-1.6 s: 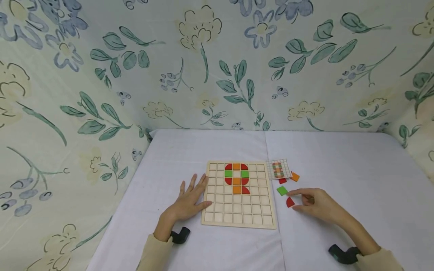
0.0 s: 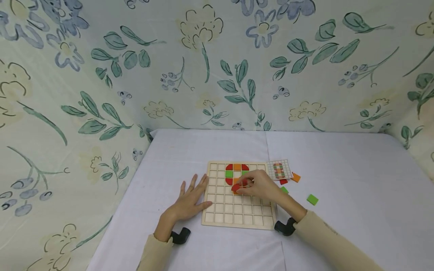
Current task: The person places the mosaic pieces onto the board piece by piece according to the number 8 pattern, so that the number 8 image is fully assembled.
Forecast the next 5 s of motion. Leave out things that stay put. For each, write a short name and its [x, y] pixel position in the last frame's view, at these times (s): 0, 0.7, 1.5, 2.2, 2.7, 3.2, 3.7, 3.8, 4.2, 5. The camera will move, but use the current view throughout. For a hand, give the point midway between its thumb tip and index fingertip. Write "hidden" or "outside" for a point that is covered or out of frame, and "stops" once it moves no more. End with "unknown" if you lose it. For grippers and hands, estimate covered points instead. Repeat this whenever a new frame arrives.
green square tile: [284, 190] [284, 190] [284, 190] [284, 190] [284, 190] [282, 193] [281, 192] [280, 191] [269, 190] [231, 198]
right hand: [240, 190] [233, 192] [242, 190] [285, 191] [291, 193] [288, 194] [288, 194] [287, 193] [275, 193] [235, 201]

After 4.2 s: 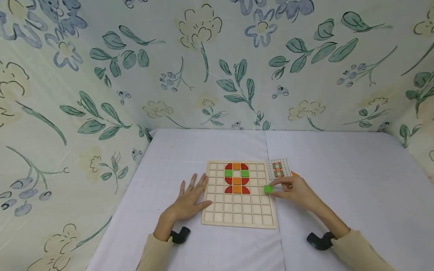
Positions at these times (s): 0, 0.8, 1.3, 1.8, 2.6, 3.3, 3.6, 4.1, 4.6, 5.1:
green square tile: [269, 189] [230, 197] stops
red quarter-circle tile: [282, 180] [282, 180] [282, 180] [282, 180] [281, 181] [283, 178] [281, 181] [280, 184] [282, 186] [261, 194]
right hand: [274, 192] [235, 200] [234, 200] [238, 198] [287, 184] [287, 178] [287, 181] [287, 184] [288, 187] [266, 196]

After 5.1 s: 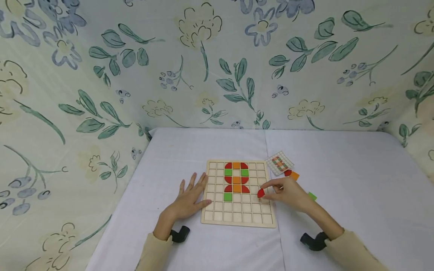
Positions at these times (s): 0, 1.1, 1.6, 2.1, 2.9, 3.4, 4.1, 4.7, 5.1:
red quarter-circle tile: [260, 193] [227, 207] stops
right hand: [266, 195] [229, 210] [230, 209] [231, 209] [234, 206] [279, 185] [307, 179] [302, 178] [293, 180]

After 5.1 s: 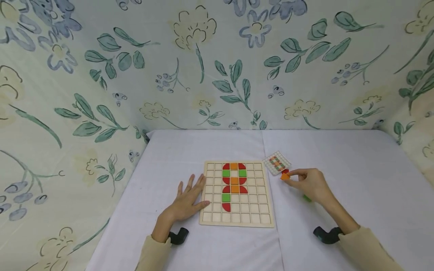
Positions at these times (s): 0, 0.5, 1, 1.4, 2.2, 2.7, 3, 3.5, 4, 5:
orange square tile: [285, 177] [251, 198] [236, 208] stops
red quarter-circle tile: [285, 172] [285, 172] [285, 172] [285, 172] [285, 172] [285, 172] [284, 174] [283, 176] [281, 178] [247, 208]
right hand: [290, 180] [255, 201] [239, 211] [241, 210] [267, 194] [293, 176] [290, 175] [288, 178] [283, 179] [250, 211]

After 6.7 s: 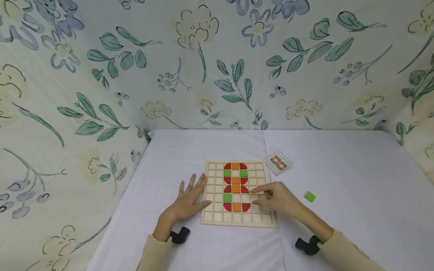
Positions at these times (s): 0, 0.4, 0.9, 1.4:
green square tile: [310, 196] [310, 196] [309, 196] [266, 194]
right hand: [256, 200] [307, 194] [316, 199] [273, 198]

